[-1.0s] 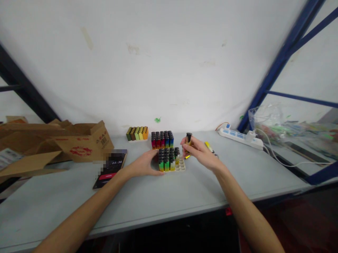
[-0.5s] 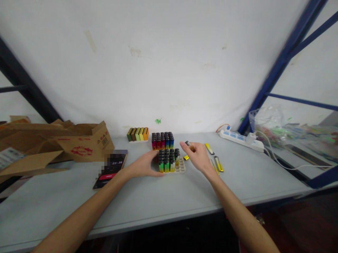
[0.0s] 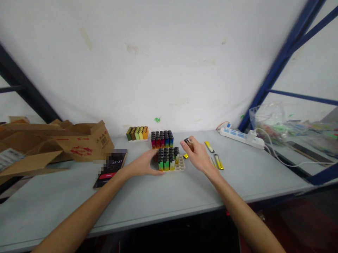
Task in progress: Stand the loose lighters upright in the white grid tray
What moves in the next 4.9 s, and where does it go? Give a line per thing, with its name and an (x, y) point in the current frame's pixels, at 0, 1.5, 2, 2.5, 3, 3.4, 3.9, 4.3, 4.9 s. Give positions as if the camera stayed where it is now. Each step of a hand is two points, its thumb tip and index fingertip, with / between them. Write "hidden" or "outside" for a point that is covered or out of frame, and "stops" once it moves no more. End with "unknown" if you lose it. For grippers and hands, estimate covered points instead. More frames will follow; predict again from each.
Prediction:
yellow lighter with black top: (189, 143) (177, 159) stops
yellow lighter with black top: (212, 162) (212, 162) (212, 162) (212, 162) (211, 166) (194, 148) (196, 140) (200, 142) (192, 145)
right hand: (183, 142)/(187, 149) (177, 157)/(180, 154) (177, 158)/(178, 154) (190, 146)/(190, 145) (208, 165)/(213, 163) (192, 148)/(192, 147) (191, 139)/(195, 145) (194, 141)/(200, 149) (186, 146)/(186, 145)

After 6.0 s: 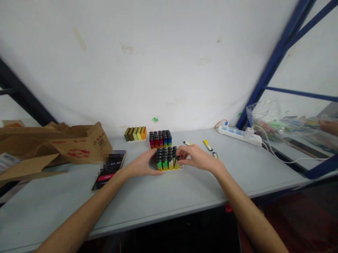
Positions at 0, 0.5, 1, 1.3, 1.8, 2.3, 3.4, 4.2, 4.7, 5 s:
yellow lighter with black top: (208, 145) (208, 145) (205, 144) (203, 137) (203, 138) (201, 139) (181, 155) stops
right hand: (177, 163)/(178, 159) (201, 139)/(202, 139) (209, 146)/(210, 145) (204, 136)/(205, 134) (201, 131)/(197, 133) (194, 137)/(202, 146) (180, 152)/(181, 152) (180, 153)/(182, 153) (180, 159)/(182, 158) (187, 154)/(181, 152)

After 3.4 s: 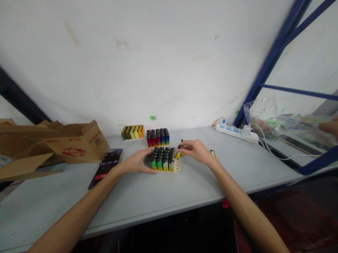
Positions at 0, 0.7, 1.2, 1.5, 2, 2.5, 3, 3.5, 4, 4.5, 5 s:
yellow lighter with black top: hidden hidden hidden (186, 149) (186, 147) (198, 137) (188, 143) (197, 138) (195, 137) (183, 144) (179, 153)
right hand: (177, 151)/(178, 150) (177, 151)/(179, 151) (178, 157)/(180, 157) (185, 152)/(179, 150) (185, 150)/(184, 150) (188, 138)/(190, 138) (184, 142)/(187, 148) (189, 135)/(200, 145) (188, 135)/(191, 140) (182, 145)/(181, 143) (179, 152)/(179, 148)

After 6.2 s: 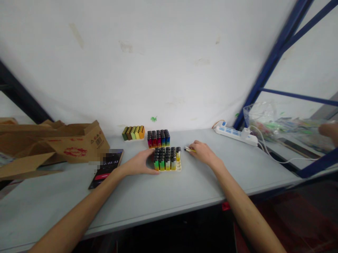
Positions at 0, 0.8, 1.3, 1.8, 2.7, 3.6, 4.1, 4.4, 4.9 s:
yellow lighter with black top: (190, 150) (195, 140) (192, 141) (182, 149) (178, 157) stops
yellow lighter with black top: (213, 158) (213, 158) (213, 158) (213, 158) (213, 158) (197, 146) (192, 143) (195, 142) (191, 144)
right hand: (190, 150)/(189, 151) (188, 138)/(199, 147) (186, 140)/(189, 144) (183, 146)/(183, 144) (189, 142)/(188, 141) (194, 145)/(193, 146) (185, 142)/(196, 149) (188, 142)/(198, 149) (185, 145)/(192, 151)

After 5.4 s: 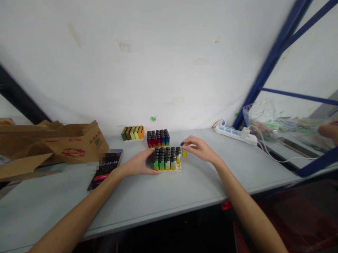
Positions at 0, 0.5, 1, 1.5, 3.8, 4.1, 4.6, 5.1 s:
white grid tray of green and yellow lighters: (167, 160) (167, 160) (167, 160) (167, 159) (173, 151) stops
tray of red and blue lighters: (158, 138) (158, 138) (158, 138) (158, 138) (170, 137) stops
yellow lighter with black top: (184, 149) (179, 159) (180, 159) (179, 161) hidden hidden hidden hidden
left hand: (159, 173)/(160, 154) (159, 173)/(161, 153) (159, 173)/(161, 153) (159, 172)/(161, 154) (169, 166)/(162, 154) (156, 156)/(154, 156) (150, 152)/(145, 160) (134, 156)/(133, 157)
right hand: (183, 148)/(182, 147) (181, 158)/(183, 153) (182, 158)/(184, 154) (181, 169)/(184, 157) unknown

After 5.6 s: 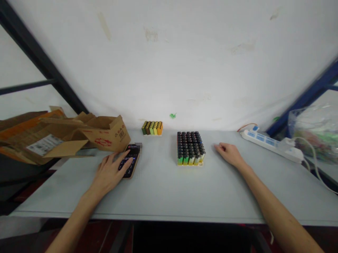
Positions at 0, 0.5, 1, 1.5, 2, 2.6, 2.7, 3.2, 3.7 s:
white grid tray of green and yellow lighters: (191, 155) (191, 155) (191, 155) (191, 155) (191, 155) (190, 154) (189, 152) (187, 157) (189, 168)
tray of red and blue lighters: (189, 137) (189, 137) (189, 137) (189, 137) (189, 137) (189, 137) (189, 137) (191, 140) (192, 143)
left hand: (129, 161)/(127, 151) (128, 151)/(127, 146) (137, 163)/(128, 149) (136, 159)/(126, 148) (131, 165)/(125, 151) (189, 167)/(182, 136) (190, 164)/(181, 136) (188, 167)/(182, 146) (192, 178)/(189, 154)
right hand: (215, 146)/(222, 153) (215, 146)/(222, 152) (215, 146)/(221, 152) (215, 147)/(220, 153) (212, 146)/(218, 152) (193, 161)/(197, 127) (190, 161)/(194, 130) (188, 164)/(186, 146) (188, 176)/(179, 159)

